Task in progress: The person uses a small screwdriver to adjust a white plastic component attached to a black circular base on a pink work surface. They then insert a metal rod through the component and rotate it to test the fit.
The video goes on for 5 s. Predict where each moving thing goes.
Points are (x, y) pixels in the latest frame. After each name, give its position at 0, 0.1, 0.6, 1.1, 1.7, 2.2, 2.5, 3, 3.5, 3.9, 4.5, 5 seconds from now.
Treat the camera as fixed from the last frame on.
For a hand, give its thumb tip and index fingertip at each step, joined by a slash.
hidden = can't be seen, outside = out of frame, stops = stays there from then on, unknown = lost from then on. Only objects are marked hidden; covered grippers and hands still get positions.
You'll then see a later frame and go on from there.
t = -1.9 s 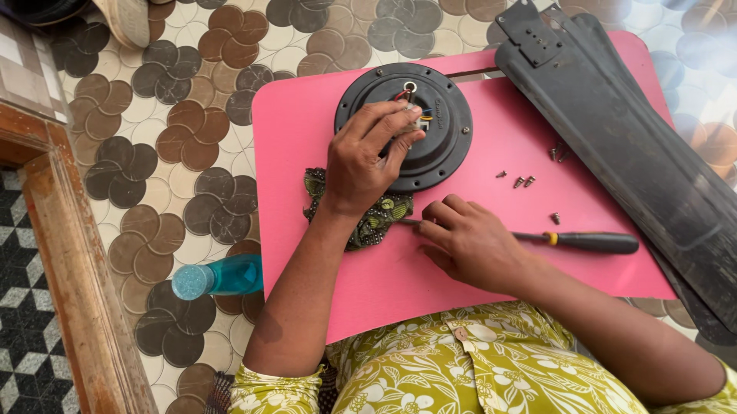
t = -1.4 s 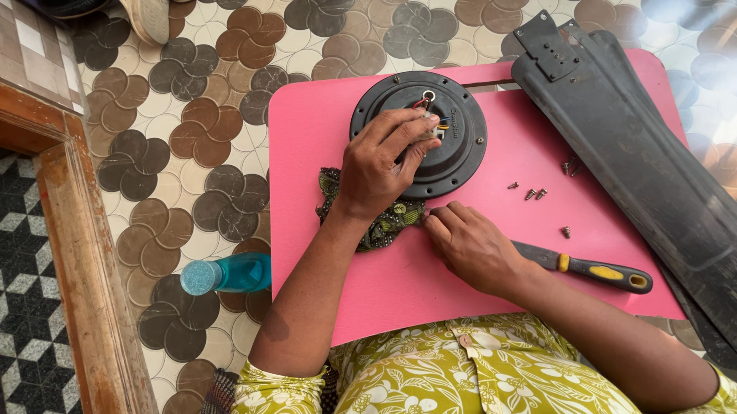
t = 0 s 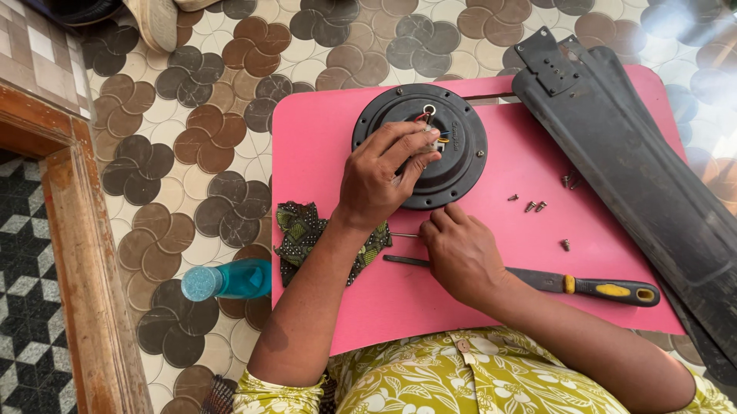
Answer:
small thin screwdriver: (410, 236) (411, 235) (410, 235) (408, 236) (419, 241) (497, 111) (465, 104) (453, 108) (439, 110) (420, 113) (411, 110) (433, 92)
white plastic terminal block: (432, 140) (432, 141) (432, 141) (430, 143) (427, 144) (424, 146) stops
left hand: (436, 156)/(435, 132) (437, 157)/(435, 133) (437, 157)/(435, 133) (435, 156)/(432, 133) (432, 158)/(430, 136) (432, 159)/(429, 130) (433, 160)/(428, 130) (434, 162)/(429, 134) (435, 164)/(426, 138) (437, 164)/(425, 141) (436, 160)/(427, 146) (435, 162)/(429, 137)
right hand: (433, 247)/(430, 237) (441, 249)/(438, 235) (456, 249)/(398, 216) (422, 245)/(418, 231) (433, 252)/(440, 243) (495, 108)/(501, 101) (457, 107)/(470, 105) (443, 106)/(462, 106) (427, 122)/(448, 116) (426, 129)/(439, 118) (422, 136)/(413, 123) (427, 101)/(424, 55)

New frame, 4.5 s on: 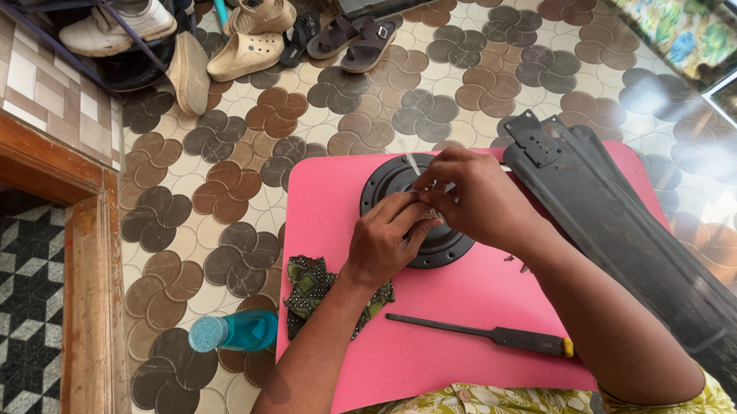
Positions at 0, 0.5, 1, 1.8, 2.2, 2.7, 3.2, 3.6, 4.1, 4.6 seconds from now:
small thin screwdriver: (418, 173) (438, 160) (463, 178) (458, 176) (452, 177) (451, 177) (461, 176) (462, 191) (461, 181) (456, 185)
right hand: (428, 196)/(419, 184) (433, 167)/(431, 129) (450, 190)/(456, 181) (438, 192)/(454, 191) (434, 193)/(447, 190) (449, 179)/(455, 171) (443, 169)/(469, 172) (461, 192)/(458, 187) (450, 185)/(456, 184) (442, 195)/(461, 190)

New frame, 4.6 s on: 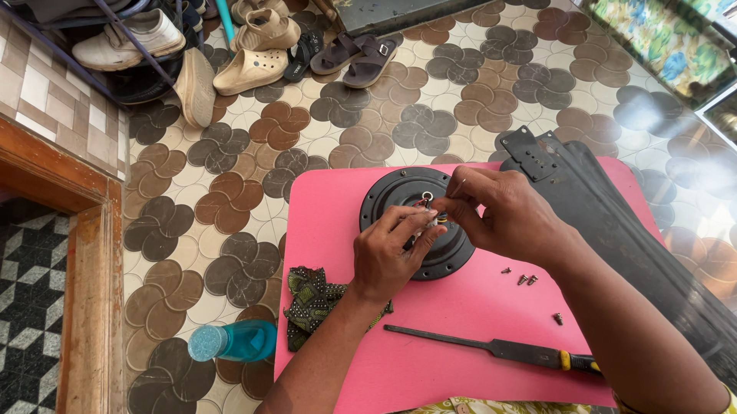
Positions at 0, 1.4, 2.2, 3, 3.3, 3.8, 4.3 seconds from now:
right hand: (439, 207)/(457, 202) (449, 201)/(448, 196) (449, 202)/(446, 202) (445, 193)/(449, 190) (446, 193)/(449, 193) (438, 185)/(459, 198) (456, 213)/(455, 209)

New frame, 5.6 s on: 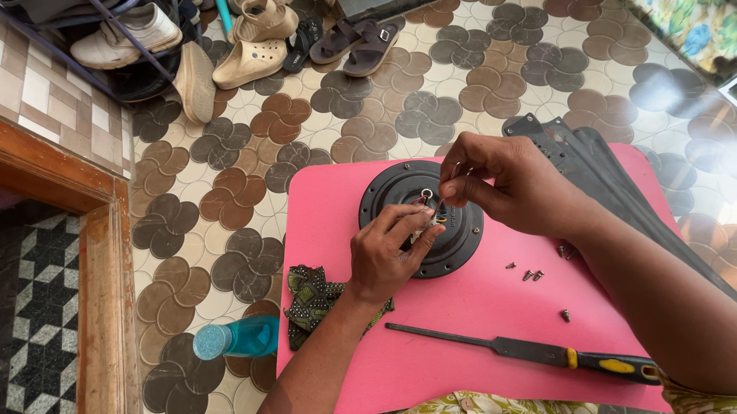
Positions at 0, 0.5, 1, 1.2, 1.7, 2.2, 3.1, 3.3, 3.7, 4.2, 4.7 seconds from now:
small thin screwdriver: (448, 187) (443, 193) (463, 184) (469, 179) (459, 188) (458, 188) (441, 189) (442, 190) (443, 189) (443, 186) (449, 186)
right hand: (447, 186)/(450, 181) (447, 198)/(447, 193) (451, 174)/(470, 180) (469, 164)/(486, 170) (454, 177)/(468, 180) (452, 177)/(467, 183) (437, 188)/(450, 176) (436, 183)/(468, 182) (449, 178)/(436, 176) (434, 177)/(450, 178) (454, 180)/(453, 173)

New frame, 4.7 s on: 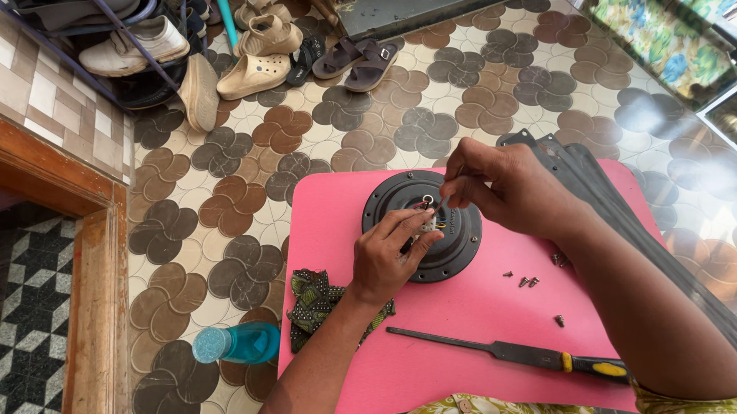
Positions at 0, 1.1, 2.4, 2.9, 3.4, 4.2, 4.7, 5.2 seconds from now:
small thin screwdriver: (449, 189) (446, 189) (449, 188) (450, 189) (443, 183) (459, 193) (455, 189) (470, 183)
right hand: (453, 183)/(452, 176) (438, 183)/(446, 175) (456, 179)/(457, 175) (456, 185)/(455, 183) (435, 189)/(445, 180) (456, 211)/(462, 200) (445, 205)/(453, 197) (465, 169)/(495, 185)

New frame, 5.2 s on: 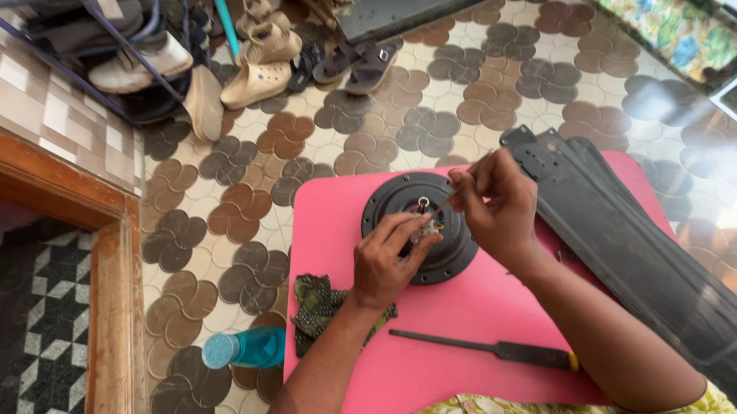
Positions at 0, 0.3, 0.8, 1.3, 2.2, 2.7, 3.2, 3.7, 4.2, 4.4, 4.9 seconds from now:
small thin screwdriver: (461, 185) (450, 182) (443, 186) (441, 187) (452, 187) (447, 191) (441, 194) (437, 197) (435, 201) (431, 201) (430, 206)
white plastic terminal block: (427, 228) (427, 227) (425, 228) (421, 227) (421, 228) (420, 228) (419, 227) (412, 230) (411, 232) (410, 235) (416, 231)
left hand: (437, 237)/(426, 217) (436, 238)/(425, 218) (436, 239)/(425, 217) (435, 238)/(420, 212) (432, 238)/(415, 215) (433, 239)/(415, 216) (433, 239)/(417, 216) (430, 218)/(422, 213) (429, 221)/(422, 214) (430, 224)/(423, 220) (422, 239)/(418, 221)
right hand: (455, 172)/(485, 187) (451, 184)/(446, 177) (446, 194)/(445, 186) (436, 202)/(446, 197) (448, 200)/(452, 190) (443, 208)/(446, 195) (440, 213)/(441, 200) (436, 213)/(437, 201) (445, 199)/(435, 201) (442, 203)/(426, 207) (444, 207)/(434, 209)

